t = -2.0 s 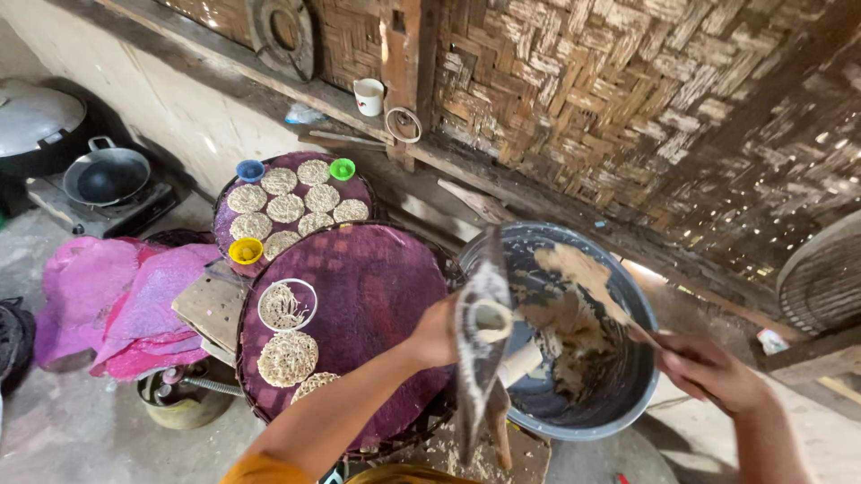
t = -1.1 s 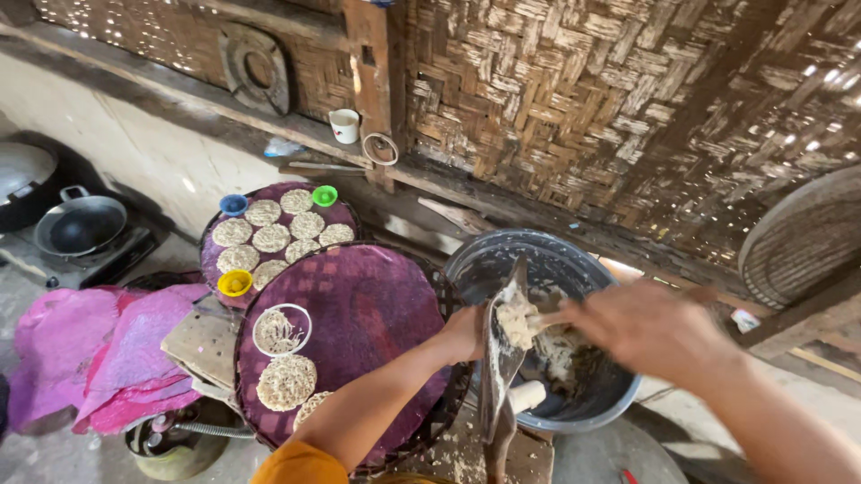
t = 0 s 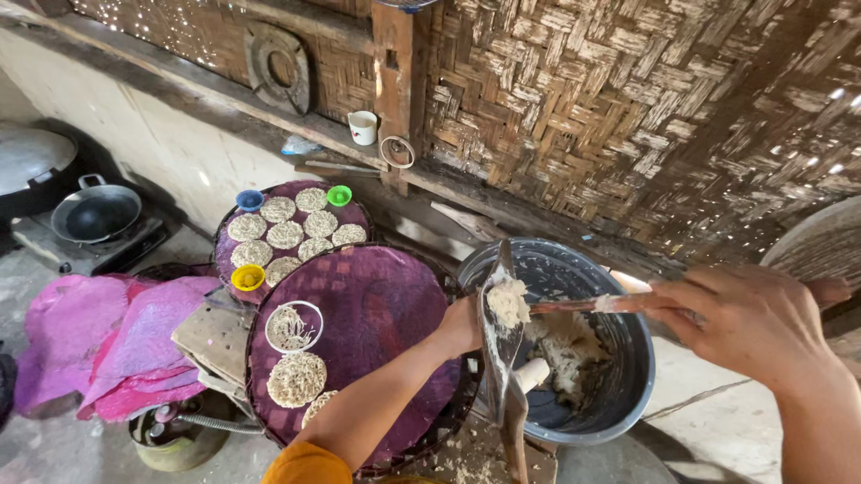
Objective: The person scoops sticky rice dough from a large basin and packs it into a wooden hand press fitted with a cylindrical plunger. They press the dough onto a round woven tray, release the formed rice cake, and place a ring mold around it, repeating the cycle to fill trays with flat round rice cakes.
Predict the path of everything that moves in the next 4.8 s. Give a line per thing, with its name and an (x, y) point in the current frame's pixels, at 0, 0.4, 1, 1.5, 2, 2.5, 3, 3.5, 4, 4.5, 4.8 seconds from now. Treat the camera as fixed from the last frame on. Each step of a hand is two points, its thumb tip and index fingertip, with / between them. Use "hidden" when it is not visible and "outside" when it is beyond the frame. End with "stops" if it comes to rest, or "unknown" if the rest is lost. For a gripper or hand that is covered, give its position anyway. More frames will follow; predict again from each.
wooden press half with metal barrel: (500, 320) (514, 331) (509, 327) (501, 305) (496, 305) (476, 285) (378, 305) (359, 346) (343, 327) (356, 339) (351, 298)
wooden press half with white plunger: (514, 397) (514, 397) (514, 397) (514, 397) (514, 397) (514, 397) (410, 429) (11, 399) (109, 310) (193, 263) (211, 238)
long wooden spatula: (659, 301) (617, 310) (637, 311) (620, 299) (577, 342) (583, 343) hidden hidden hidden hidden hidden
left hand: (501, 323)/(494, 303) (508, 333)/(506, 318) (507, 337)/(502, 319) (507, 311)/(505, 289) (507, 303)/(501, 285) (483, 289)/(485, 288) (412, 337)/(418, 299) (360, 366)/(356, 332) (351, 344)/(352, 312) (292, 259)/(312, 180) (258, 193)/(291, 180)
right hand: (654, 316)/(658, 287) (590, 326)/(580, 309) (629, 320)/(630, 300) (643, 316)/(654, 308) (589, 363)/(594, 353) (597, 372)/(600, 361) (502, 380)/(457, 345) (398, 393)/(389, 305) (365, 378)/(361, 296) (481, 363)/(427, 365) (438, 322)/(424, 327)

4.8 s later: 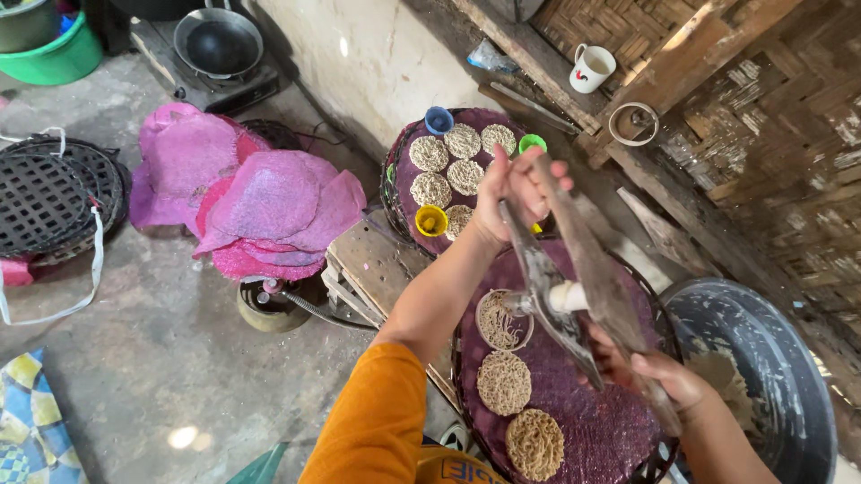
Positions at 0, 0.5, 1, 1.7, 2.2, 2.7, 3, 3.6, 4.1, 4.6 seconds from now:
wooden press half with metal barrel: (549, 296) (551, 306) (524, 316) (540, 282) (368, 371) (373, 430) (423, 442) (503, 376) (628, 433) (601, 412)
wooden press half with white plunger: (603, 293) (591, 291) (566, 302) (590, 280) (335, 401) outside outside outside outside outside
white plastic ring mold: (504, 320) (504, 320) (504, 320) (504, 320) (496, 307) (558, 313) (571, 403) (585, 432) stops
left hand: (495, 141)/(547, 143) (493, 163)/(524, 166) (470, 174)/(497, 181) (541, 305)/(550, 255) (364, 336)/(360, 297) (379, 398)/(374, 352) (429, 423)/(426, 376) (545, 402)/(542, 371) (586, 247)/(663, 252) (544, 255)/(590, 261)
right hand: (641, 362)/(585, 335) (633, 378)/(601, 368) (594, 395)/(573, 393) (603, 361)/(567, 319) (521, 300)/(531, 304) (584, 317)/(587, 312) (601, 398)/(604, 393) (646, 474)/(597, 419) (725, 470)/(646, 475) (678, 446)/(640, 480)

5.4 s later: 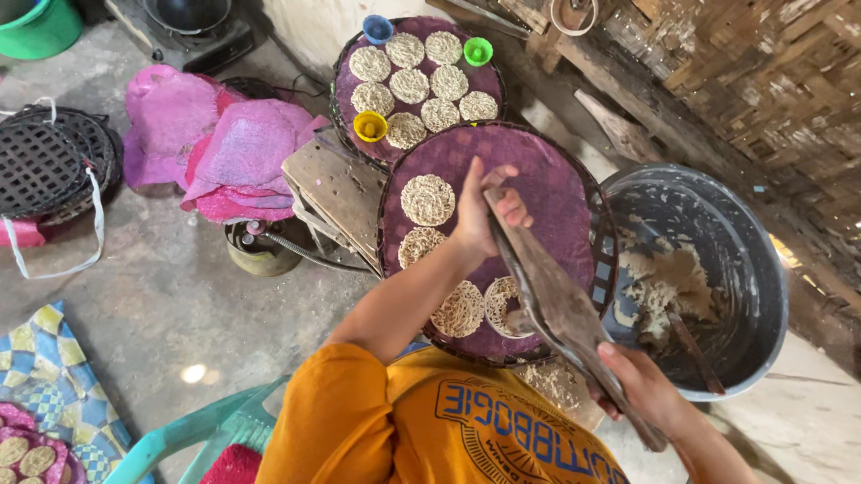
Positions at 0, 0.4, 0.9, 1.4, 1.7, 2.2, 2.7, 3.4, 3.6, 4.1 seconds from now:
wooden press half with metal barrel: (535, 309) (534, 300) (557, 258) (400, 299) (388, 289) (385, 284) (463, 281) (573, 277) (551, 266) (509, 231)
wooden press half with white plunger: (560, 302) (552, 297) (591, 255) (370, 261) (347, 262) (345, 262) (359, 262) outside outside (657, 283)
white plastic ring mold: (514, 307) (514, 307) (514, 307) (508, 309) (508, 310) (486, 251) (483, 258) stops
left hand: (474, 155)/(514, 173) (470, 151)/(507, 166) (525, 238)/(549, 200) (401, 260)/(404, 232) (390, 262)/(388, 232) (393, 265)/(391, 231) (398, 282)/(394, 241) (537, 280)/(543, 255) (549, 274)/(563, 248) (545, 257)/(562, 219)
right hand: (603, 343)/(594, 382) (598, 337)/(592, 366) (598, 325)/(581, 335) (541, 301)/(548, 304) (538, 303)/(546, 307) (516, 244)/(523, 246) (514, 247)/(525, 248) (739, 289)/(768, 276) outside (651, 318)/(662, 301)

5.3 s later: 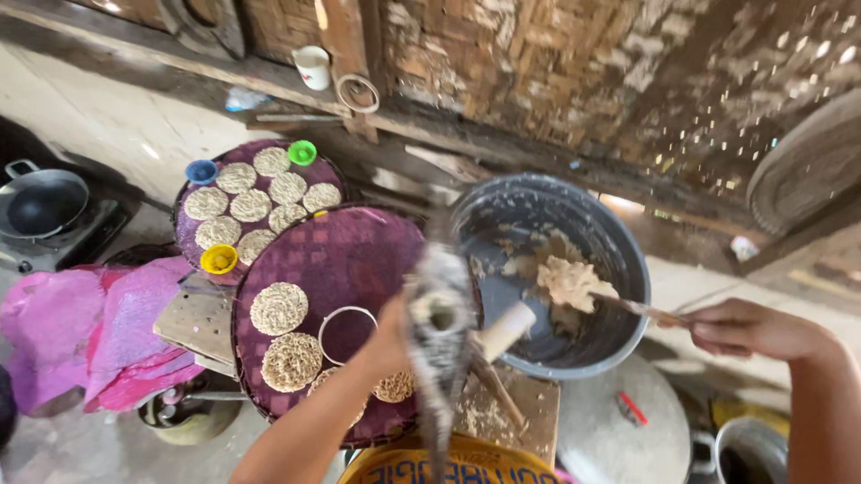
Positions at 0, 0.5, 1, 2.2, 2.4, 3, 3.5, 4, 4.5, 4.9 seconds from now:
wooden press half with metal barrel: (440, 319) (519, 318) (474, 282) (499, 281) (497, 283) (497, 288) (485, 273) (500, 279) (496, 261) (474, 238)
long wooden spatula: (652, 315) (644, 281) (664, 243) (617, 263) (599, 272) (625, 270) (638, 268) (608, 272) (594, 267) (545, 328)
left hand: (457, 348)/(455, 301) (516, 326)/(520, 295) (489, 278)/(490, 262) (492, 289)/(489, 273) (490, 286)/(489, 269) (490, 292)/(485, 277) (482, 273)/(472, 254) (494, 291)/(490, 269) (495, 264)/(483, 239) (483, 255)/(473, 249)
right hand: (693, 332)/(678, 331) (687, 292)/(664, 263) (670, 268)/(654, 240) (597, 284)/(591, 273) (563, 293)/(557, 280) (577, 291)/(583, 277) (636, 284)/(649, 251) (543, 299)/(562, 283) (599, 282)/(613, 268) (559, 331)/(568, 317)

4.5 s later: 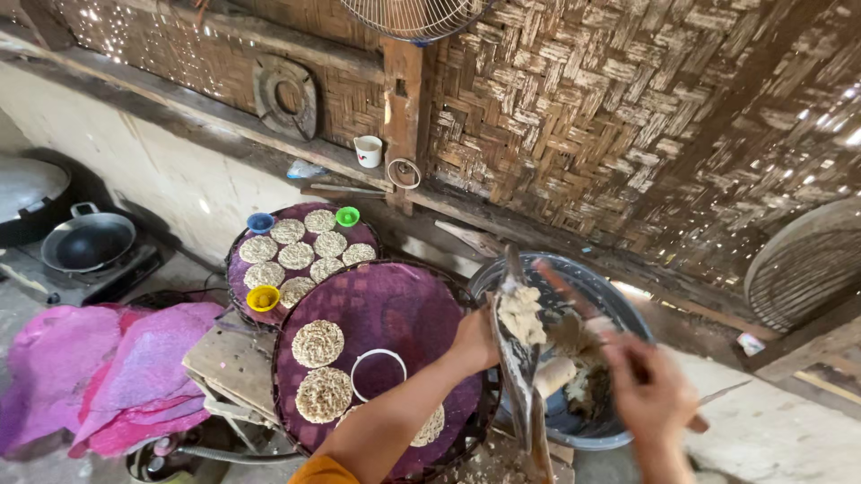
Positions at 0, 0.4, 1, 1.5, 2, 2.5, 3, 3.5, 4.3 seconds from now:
wooden press half with metal barrel: (515, 327) (494, 305) (463, 301) (377, 303) (404, 361) (422, 377) (434, 375) (437, 363) (410, 351)
wooden press half with white plunger: (531, 397) (531, 397) (531, 397) (456, 381) (261, 340) (248, 337) (437, 333) (243, 280) (266, 277)
long wooden spatula: (608, 336) (562, 394) (590, 343) (575, 352) (559, 362) (531, 379) stops
left hand: (514, 328)/(503, 305) (502, 321)/(491, 316) (477, 313)/(480, 298) (427, 327)/(421, 301) (413, 381)/(410, 342) (427, 397)/(415, 368) (363, 322)/(387, 235) (389, 267)/(394, 217) (309, 245)/(338, 241)
right hand: (613, 348)/(626, 337) (576, 395)/(584, 383) (594, 373)/(601, 371) (519, 365)/(520, 333) (495, 369)/(506, 282) (453, 415)/(462, 336) (549, 391)/(507, 397) (538, 351)/(487, 396) (494, 365)/(485, 391)

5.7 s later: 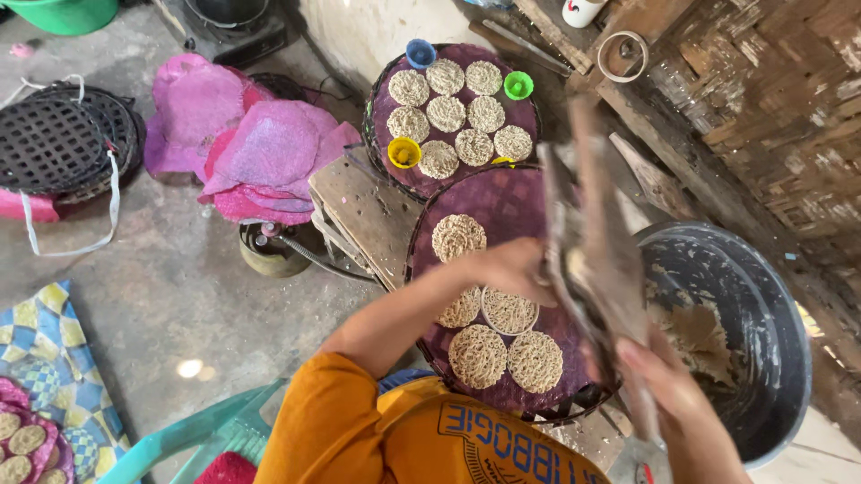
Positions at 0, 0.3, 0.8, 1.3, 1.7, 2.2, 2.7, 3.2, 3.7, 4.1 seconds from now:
wooden press half with metal barrel: (562, 262) (416, 242) (394, 296) (395, 300) (403, 297) (470, 267) (539, 237) (557, 243) (531, 235) (548, 223)
wooden press half with white plunger: (609, 262) (453, 252) (341, 256) (345, 262) (354, 261) (426, 249) (594, 232) (601, 225) (561, 225) (569, 211)
white plastic ring mold: (510, 305) (510, 305) (509, 305) (517, 271) (513, 248) stops
left hand: (552, 275)/(563, 260) (466, 267)/(478, 224) (386, 239)/(415, 231) (404, 240)/(411, 263) (407, 240)/(420, 251) (443, 245)/(450, 232) (497, 137)/(549, 110) (499, 70)/(562, 60) (465, 80)/(513, 83) (478, 61)/(520, 73)
right hand: (633, 350)/(600, 314) (545, 296)/(546, 291) (535, 299)/(544, 303) (543, 270)/(552, 276) (534, 240)/(542, 244) (539, 247)/(547, 247) (617, 281)/(562, 299) (634, 258)/(590, 286) (596, 251)/(571, 295) (601, 240)/(592, 275)

